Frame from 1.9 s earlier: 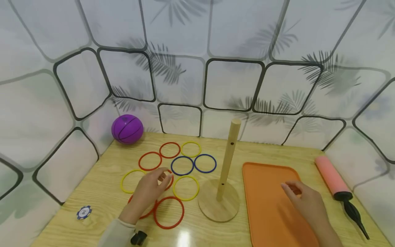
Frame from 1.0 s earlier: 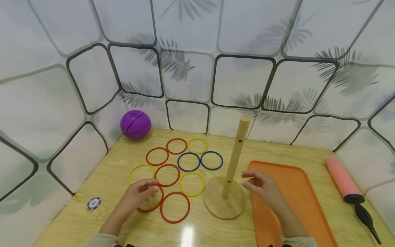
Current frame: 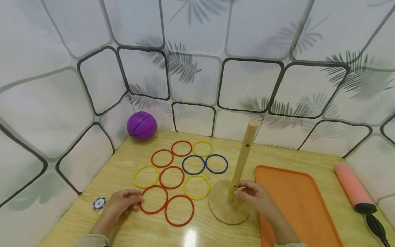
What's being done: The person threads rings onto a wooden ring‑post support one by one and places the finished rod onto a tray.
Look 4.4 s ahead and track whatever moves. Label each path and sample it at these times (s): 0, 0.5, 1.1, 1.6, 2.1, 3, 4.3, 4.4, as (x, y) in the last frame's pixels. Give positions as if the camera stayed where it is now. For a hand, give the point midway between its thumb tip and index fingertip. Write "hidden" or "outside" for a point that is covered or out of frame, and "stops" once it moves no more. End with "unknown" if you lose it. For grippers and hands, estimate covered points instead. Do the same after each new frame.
red plastic ring: (154, 200) (154, 199) (148, 208) (148, 208) (148, 206) (173, 180) (226, 127) (228, 126)
left hand: (143, 194) (144, 197) (142, 198) (142, 198) (143, 196) (170, 162) (214, 107) (216, 106)
right hand: (234, 189) (234, 190) (233, 190) (235, 193) (239, 201) (237, 206) stops

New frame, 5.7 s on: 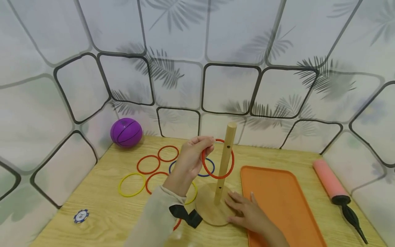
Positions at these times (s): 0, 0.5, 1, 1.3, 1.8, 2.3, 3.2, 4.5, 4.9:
red plastic ring: (218, 159) (215, 183) (210, 194) (209, 198) (208, 203) stops
left hand: (213, 139) (212, 164) (208, 176) (207, 182) (200, 184) (180, 183) (124, 173) (124, 179) (124, 179)

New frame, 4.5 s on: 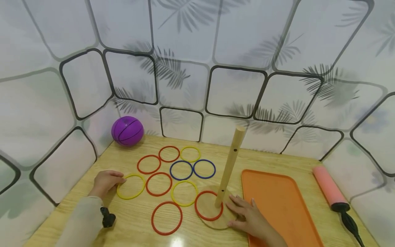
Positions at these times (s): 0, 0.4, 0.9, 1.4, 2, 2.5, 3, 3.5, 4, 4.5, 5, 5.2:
yellow plastic ring: (131, 187) (131, 187) (127, 187) (131, 182) (162, 164) (183, 146) (200, 132) (225, 125) (231, 143) (225, 160) (219, 175) (218, 182)
left hand: (124, 178) (124, 178) (121, 178) (125, 172) (155, 154) (177, 135) (192, 120) (213, 113) (221, 131) (216, 149) (211, 164) (210, 171)

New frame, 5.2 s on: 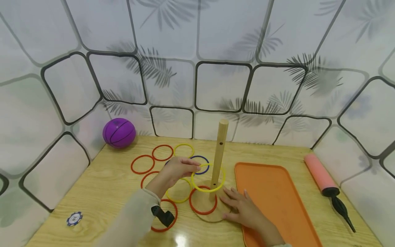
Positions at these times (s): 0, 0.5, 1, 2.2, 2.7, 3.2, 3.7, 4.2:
yellow plastic ring: (209, 177) (206, 191) (204, 196) stops
left hand: (200, 166) (200, 178) (197, 184) (174, 184) (159, 194) (156, 201) stops

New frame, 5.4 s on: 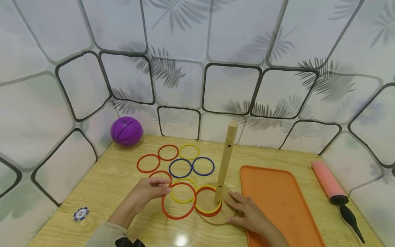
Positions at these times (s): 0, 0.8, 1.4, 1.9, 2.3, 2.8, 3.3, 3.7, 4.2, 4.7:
red plastic ring: (179, 201) (197, 168) (214, 133) (223, 135) (225, 150) (218, 172) (214, 187) (211, 198) (208, 199) (209, 203)
left hand: (171, 184) (186, 151) (200, 118) (209, 118) (212, 134) (207, 156) (205, 172) (203, 181) (200, 186) (190, 185)

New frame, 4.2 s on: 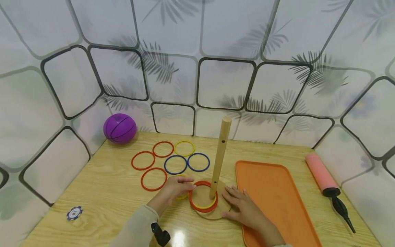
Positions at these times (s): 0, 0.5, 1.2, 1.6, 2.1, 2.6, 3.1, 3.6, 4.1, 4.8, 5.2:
red plastic ring: (154, 179) (154, 179) (154, 179) (154, 179) (154, 179) (154, 179) (154, 179) (151, 185) (153, 184) (159, 176) (168, 168)
left hand: (195, 183) (185, 181) (150, 172) (142, 173) (142, 175) (143, 176) (144, 177) (143, 179) (144, 179) (150, 173) (156, 164)

